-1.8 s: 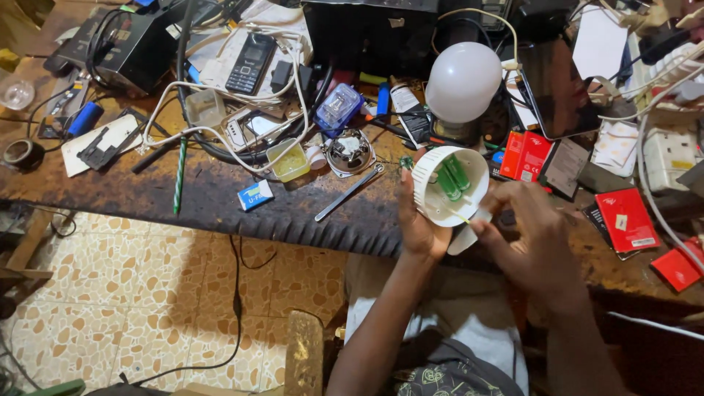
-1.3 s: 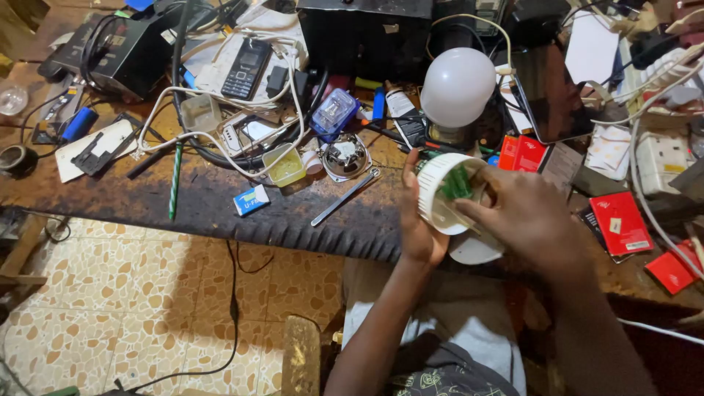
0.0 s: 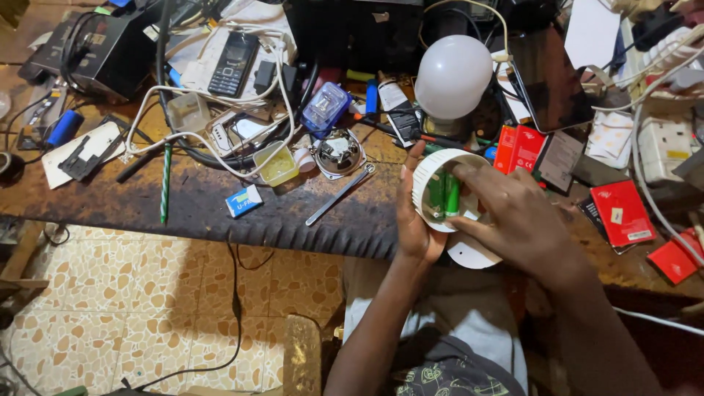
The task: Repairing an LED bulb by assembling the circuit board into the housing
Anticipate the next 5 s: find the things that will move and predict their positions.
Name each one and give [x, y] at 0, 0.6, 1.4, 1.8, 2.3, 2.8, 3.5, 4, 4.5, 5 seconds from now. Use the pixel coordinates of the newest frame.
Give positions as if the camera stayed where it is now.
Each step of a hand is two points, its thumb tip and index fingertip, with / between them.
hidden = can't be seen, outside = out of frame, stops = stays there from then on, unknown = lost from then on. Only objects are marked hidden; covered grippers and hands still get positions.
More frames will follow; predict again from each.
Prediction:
white plastic bulb housing: [447, 190] [450, 191] [450, 193] [451, 189] [455, 192] [462, 195] [464, 191] [465, 195] [462, 190] [460, 192]
green two-cell battery pack: [445, 194] [455, 194] [453, 197] [468, 186] [474, 193] [482, 196] [470, 191] [467, 195] [468, 189] [466, 189]
left hand: [407, 170]/[423, 144] [411, 170]/[438, 149] [412, 169]/[442, 158] [409, 165]/[452, 156] [415, 166]/[461, 159] [425, 166]/[467, 158] [426, 166]/[465, 161] [433, 168]/[467, 162] [428, 163]/[465, 157] [425, 164]/[465, 160]
right hand: [451, 223]/[451, 171] [465, 203]/[463, 168] [455, 204]/[460, 171] [474, 200]/[484, 160] [479, 212]/[476, 180] [487, 217]/[497, 177] [475, 218]/[474, 180] [473, 214]/[475, 194] [469, 204]/[496, 193] [467, 206]/[469, 171]

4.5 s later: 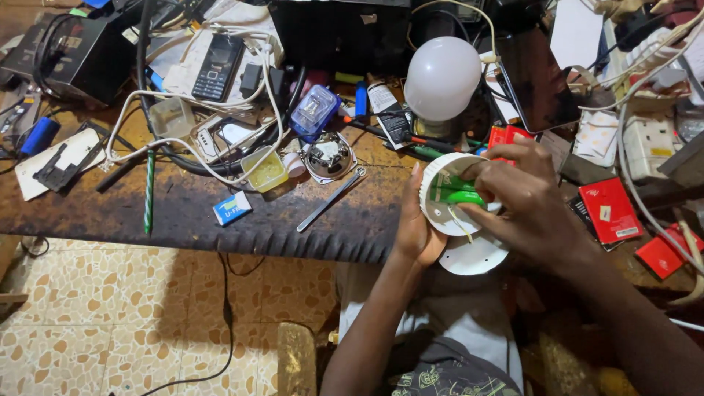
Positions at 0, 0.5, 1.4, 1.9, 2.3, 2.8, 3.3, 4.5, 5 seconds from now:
right hand: [462, 208]/[488, 198] [460, 210]/[461, 175] [444, 203]/[462, 174] [472, 207]/[462, 183] [464, 207]/[463, 188] [487, 204]/[490, 161] [462, 208]/[469, 172] [459, 202]/[461, 189] [468, 191]/[470, 177]

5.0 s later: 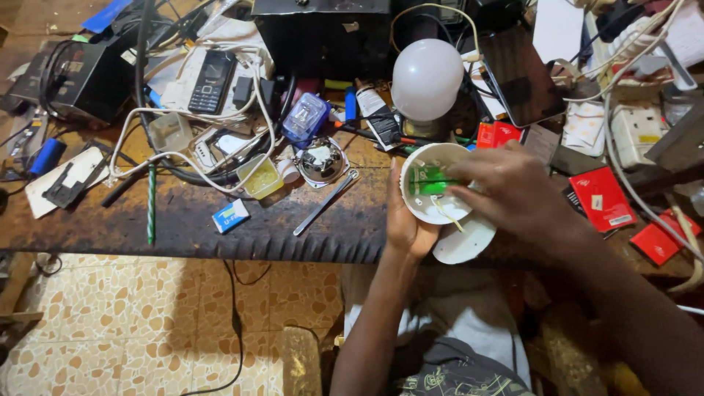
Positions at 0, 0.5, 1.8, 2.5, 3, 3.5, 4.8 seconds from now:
white plastic bulb housing: [439, 184] [442, 189] [428, 169] [413, 170] stops
green two-cell battery pack: [433, 179] [437, 185] [426, 162] [415, 167] [420, 168] [411, 163] [413, 172]
round white LED circuit board: [464, 240] [465, 241] [436, 222] [422, 227] [427, 227] [429, 219] [431, 218]
left hand: [393, 163]/[436, 152] [396, 163]/[440, 156] [414, 171]/[406, 140] [393, 162]/[398, 153] [402, 159]/[397, 155] [382, 164]/[387, 146] [375, 155]/[388, 150]
right hand: [450, 186]/[450, 172] [449, 192]/[440, 157] [438, 177]/[433, 130] [434, 192]/[439, 125] [437, 186]/[432, 136] [437, 165]/[443, 136] [421, 181]/[425, 163]

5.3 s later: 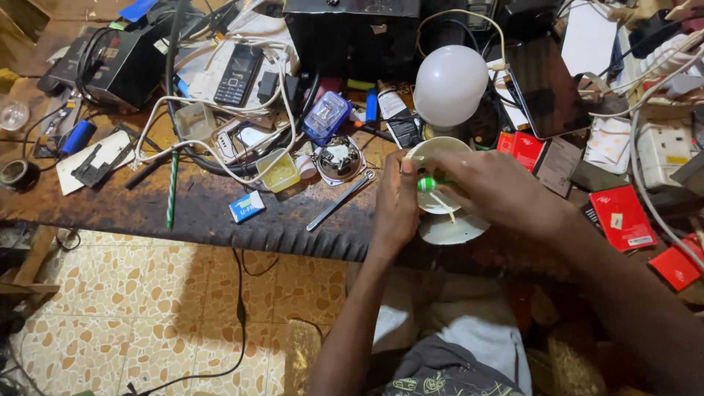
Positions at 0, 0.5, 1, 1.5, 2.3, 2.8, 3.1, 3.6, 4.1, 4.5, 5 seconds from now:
white plastic bulb housing: [439, 176] [437, 180] [439, 176] [434, 174] [440, 177] [443, 173] [442, 174] [443, 172] [427, 172] [434, 177] [426, 182]
green two-cell battery pack: [433, 180] [439, 183] [424, 180] [428, 178] [432, 175] [431, 176] [432, 176] [451, 154] [435, 166] [439, 171] [421, 182]
left hand: [406, 159]/[420, 154] [408, 161]/[420, 153] [404, 158]/[420, 156] [409, 159]/[419, 153] [409, 159]/[421, 155] [408, 160]/[424, 156] [414, 161]/[425, 153] [407, 159]/[419, 153] [406, 166]/[407, 154] [404, 166]/[406, 160] [399, 171]/[399, 171]
right hand: [439, 190]/[436, 177] [442, 197]/[433, 170] [426, 190]/[421, 178] [420, 190]/[422, 167] [428, 189]/[427, 158] [438, 182]/[436, 169] [441, 185]/[431, 162] [463, 142]/[435, 114] [441, 188]/[433, 164] [452, 188]/[434, 149] [437, 190]/[417, 174]

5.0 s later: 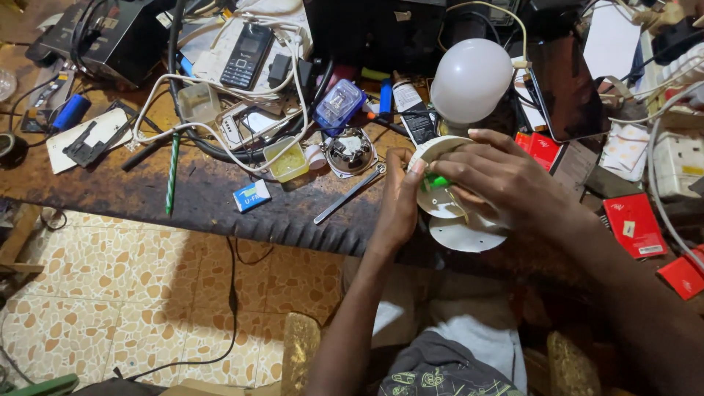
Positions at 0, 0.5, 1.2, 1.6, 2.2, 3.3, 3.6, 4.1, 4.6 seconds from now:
white plastic bulb housing: [444, 178] [453, 177] [452, 167] [467, 168] [473, 172] [426, 184] [438, 166] stops
green two-cell battery pack: [439, 178] [450, 175] [457, 171] [487, 152] [495, 170] [430, 171] [435, 157] stops
round white LED circuit board: [468, 231] [468, 233] [474, 222] [499, 224] [503, 226] [445, 230] [453, 217] [458, 203] [461, 204]
left hand: [418, 165]/[416, 165] [423, 161]/[429, 157] [413, 158]/[434, 151] [438, 170]/[445, 150] [436, 164]/[437, 179] [390, 159]/[427, 151] [385, 159]/[428, 142] [420, 160]/[409, 119] [422, 154]/[413, 125]
right hand: [454, 188]/[436, 170] [495, 170]/[511, 141] [466, 184]/[469, 147] [495, 177]/[496, 135] [499, 187]/[498, 147] [440, 181]/[434, 140] [446, 169]/[438, 133] [440, 156]/[428, 132] [444, 157]/[431, 145]

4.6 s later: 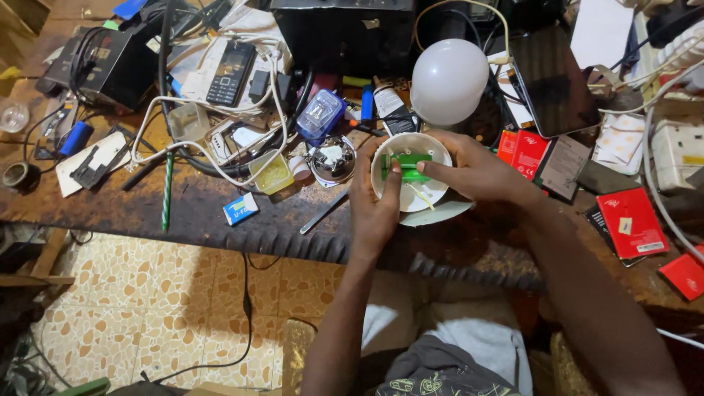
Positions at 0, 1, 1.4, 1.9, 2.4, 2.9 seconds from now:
left hand: [395, 165]/[386, 136] [392, 171]/[388, 141] [395, 174]/[386, 144] [399, 179]/[386, 143] [402, 176]/[383, 142] [395, 179]/[378, 146]
right hand: [420, 166]/[407, 155] [565, 73]/[585, 53] [521, 96]/[571, 74] [527, 90]/[586, 57] [526, 95]/[572, 63] [519, 99]/[569, 68]

